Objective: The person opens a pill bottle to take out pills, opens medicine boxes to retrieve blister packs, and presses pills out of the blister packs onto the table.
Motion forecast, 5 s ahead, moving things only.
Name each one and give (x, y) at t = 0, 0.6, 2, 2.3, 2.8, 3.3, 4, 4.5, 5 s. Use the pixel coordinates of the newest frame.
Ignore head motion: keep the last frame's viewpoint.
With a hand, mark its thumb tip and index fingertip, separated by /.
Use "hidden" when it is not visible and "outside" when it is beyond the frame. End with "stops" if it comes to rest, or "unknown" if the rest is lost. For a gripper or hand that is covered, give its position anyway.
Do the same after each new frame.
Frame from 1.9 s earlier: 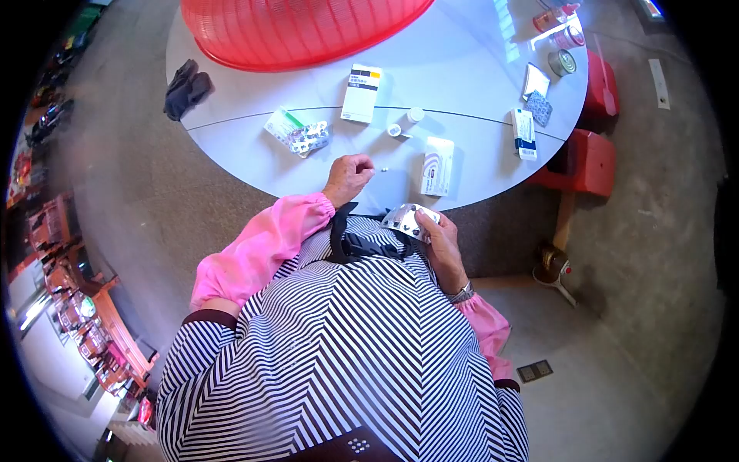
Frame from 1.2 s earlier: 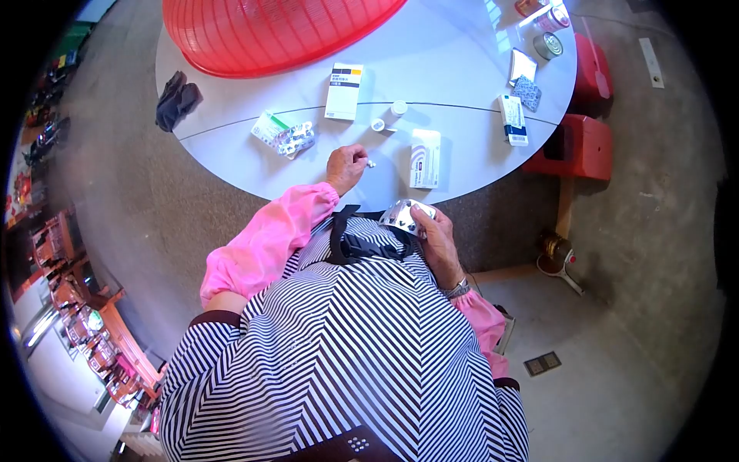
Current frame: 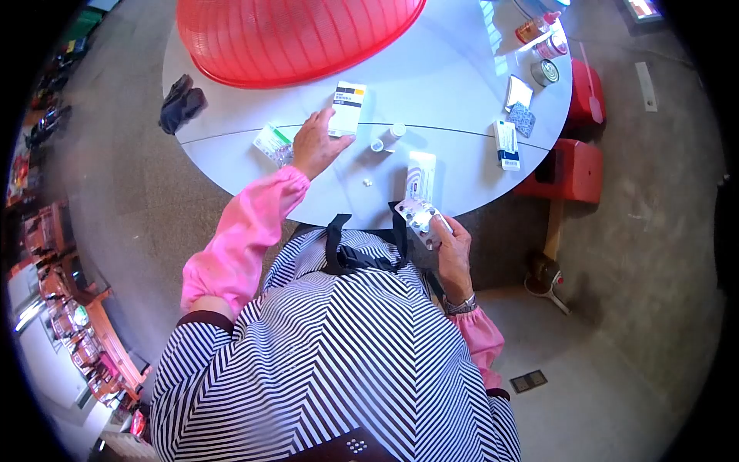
silver blister pack: (421, 221) (435, 214) (482, 247) (483, 265) hidden hidden hidden hidden hidden
white medicine box with yellow and black stripe: (346, 110) (373, 113) (464, 235) (466, 253) (479, 203) (458, 167) stops
white medicine box with purple arcs and handwriting: (419, 177) (419, 177) (419, 177) (419, 177) (419, 177) (419, 177) (432, 195) (411, 203) (393, 200)
left hand: (355, 137)/(335, 114) (360, 134)/(367, 89) (450, 230)/(475, 220) (447, 248)/(468, 233) (472, 200)/(496, 189) (402, 199)/(396, 182) (421, 232)/(431, 188) (394, 242)/(417, 186) (383, 223)/(391, 180)
right hand: (437, 218)/(429, 214) (447, 226)/(446, 211) (477, 249)/(481, 233) (485, 273)/(489, 261) (488, 214)/(480, 214) (444, 201)/(447, 195) (436, 213)/(438, 200) (417, 213)/(417, 195) (464, 213)/(467, 194)

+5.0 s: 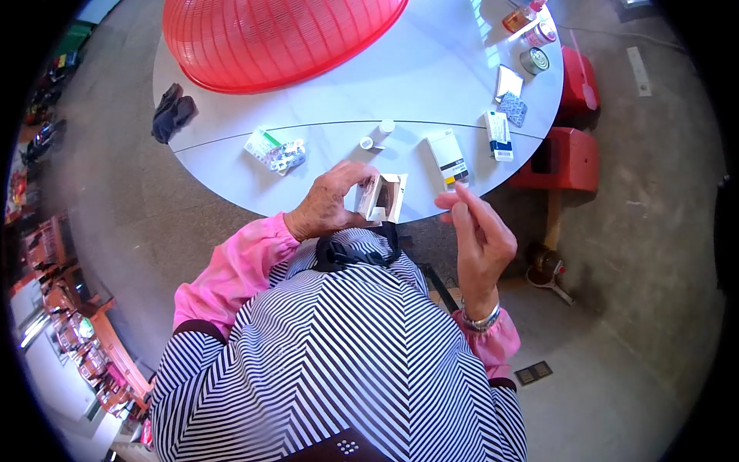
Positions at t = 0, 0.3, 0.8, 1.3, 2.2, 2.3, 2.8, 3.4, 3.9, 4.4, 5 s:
white medicine box with purple arcs and handwriting: (381, 198) (377, 197) (386, 195) (364, 180) (322, 107) (322, 107) (330, 108) (323, 113) stops
pink and silver blister pack: hidden hidden hidden (411, 183) (414, 177) (414, 178) (409, 175) (386, 176) (377, 200) (385, 207) (390, 186)
left hand: (373, 221)/(378, 178) (367, 207)/(372, 171) (369, 200)/(381, 173) (352, 195)/(355, 158) (331, 130)/(310, 107) (329, 130)/(309, 107) (329, 130)/(311, 104) (346, 158)/(373, 176) (354, 173)/(376, 170) (368, 192)/(386, 174) (368, 191)/(374, 183)
right hand: (452, 208)/(454, 188) (407, 214)/(408, 201) (402, 210)/(402, 206) (435, 202)/(430, 202) (433, 200)/(425, 199) (432, 201)/(424, 200) (430, 199)/(421, 199) (411, 204)/(411, 198) (420, 203)/(421, 185) (412, 204)/(399, 195) (408, 204)/(406, 192)

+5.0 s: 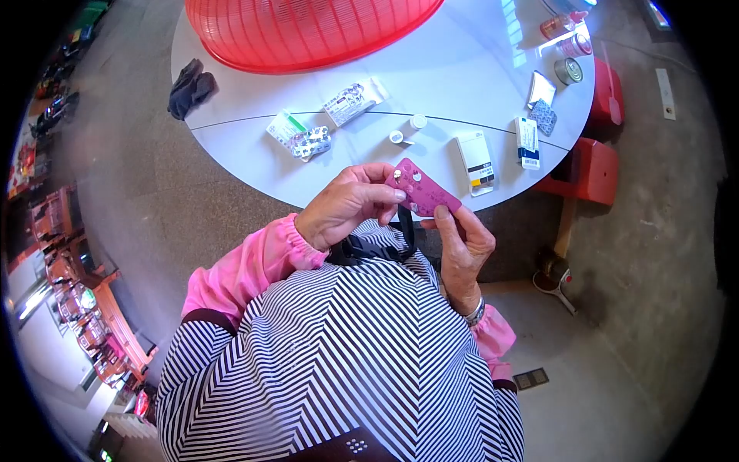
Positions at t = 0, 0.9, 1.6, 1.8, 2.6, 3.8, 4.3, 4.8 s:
pink and silver blister pack: (423, 189) (423, 189) (421, 190) (420, 189) (418, 200) (417, 212) (414, 214) (410, 208)
right hand: (439, 210)/(437, 197) (434, 210)/(435, 199) (434, 213)/(432, 201) (438, 208)/(431, 196) (424, 220)/(426, 202) (426, 207)/(420, 196) (423, 208)/(416, 200) (413, 206)/(411, 200)

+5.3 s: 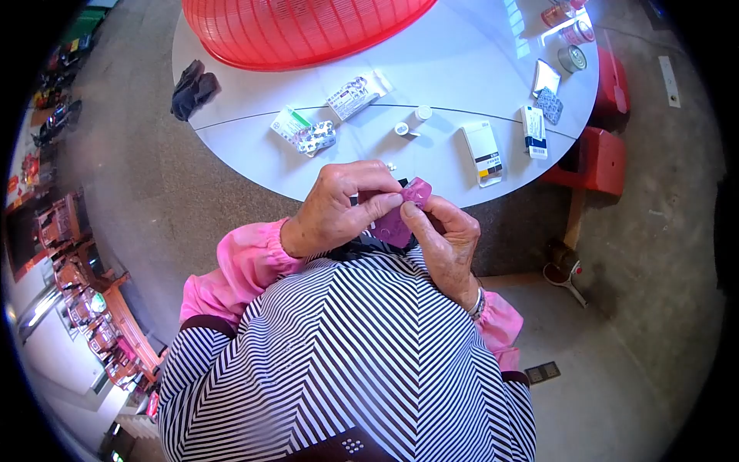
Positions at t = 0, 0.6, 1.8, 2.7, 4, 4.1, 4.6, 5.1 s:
pink and silver blister pack: (401, 214) (401, 210) (397, 211) (389, 226) (378, 234) (378, 234) (380, 232) (381, 227)
left hand: (394, 202)/(397, 195) (389, 191)/(394, 187) (384, 211)/(395, 194) (378, 209)/(387, 208) (362, 223)/(380, 220) (362, 223)/(380, 219) (363, 223)/(381, 218) (369, 216)/(367, 213)
right hand: (408, 210)/(405, 202) (409, 207)/(404, 194) (398, 201)/(398, 198) (393, 216)/(390, 212) (379, 230)/(381, 226) (379, 231)/(382, 227) (382, 227)/(382, 224) (382, 220)/(380, 220)

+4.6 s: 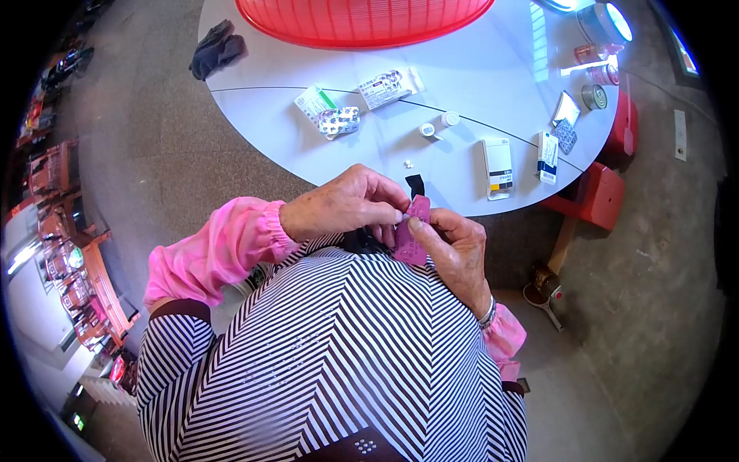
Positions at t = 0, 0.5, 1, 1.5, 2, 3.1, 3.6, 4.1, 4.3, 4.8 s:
pink and silver blister pack: (412, 230) (414, 225) (413, 227) (413, 228) (412, 225) (428, 208) (434, 198) (432, 207) (434, 201) (434, 200)
left hand: (400, 219)/(415, 217) (406, 213)/(403, 210) (403, 216)/(402, 216) (403, 214)/(403, 215) (400, 211)/(402, 210) (406, 203)/(410, 201) (406, 210)/(426, 192) (415, 196)/(428, 188) (409, 195)/(423, 190) (405, 208)/(424, 188)
right hand: (415, 226)/(413, 222) (416, 219)/(411, 218) (416, 220)/(412, 217) (419, 222)/(412, 220) (419, 219)/(413, 215) (444, 201)/(431, 195) (450, 200)/(437, 200) (456, 195)/(440, 192) stops

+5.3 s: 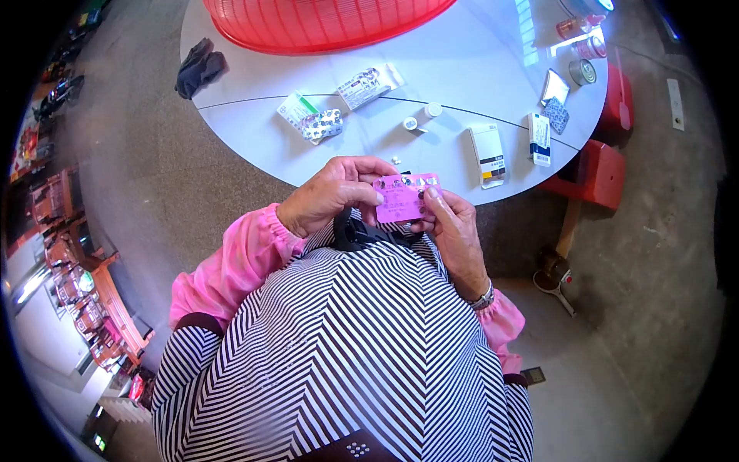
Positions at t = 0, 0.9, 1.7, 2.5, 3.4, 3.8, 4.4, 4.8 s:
pink and silver blister pack: (405, 198) (395, 197) (389, 189) (391, 186) (413, 164) (417, 162) (429, 162) (426, 159)
left hand: (378, 200)/(398, 179) (383, 199)/(398, 180) (383, 198)/(392, 180) (391, 198)/(404, 178) (397, 177)/(408, 151) (397, 174)/(410, 149) (406, 171)/(418, 150) (405, 174)/(413, 158)
right hand: (432, 188)/(416, 192) (426, 186)/(402, 191) (409, 189)/(396, 201) (406, 185)/(397, 201) (421, 180)/(407, 187) (422, 179)/(408, 184) (429, 177)/(416, 177) (422, 170)/(410, 168)

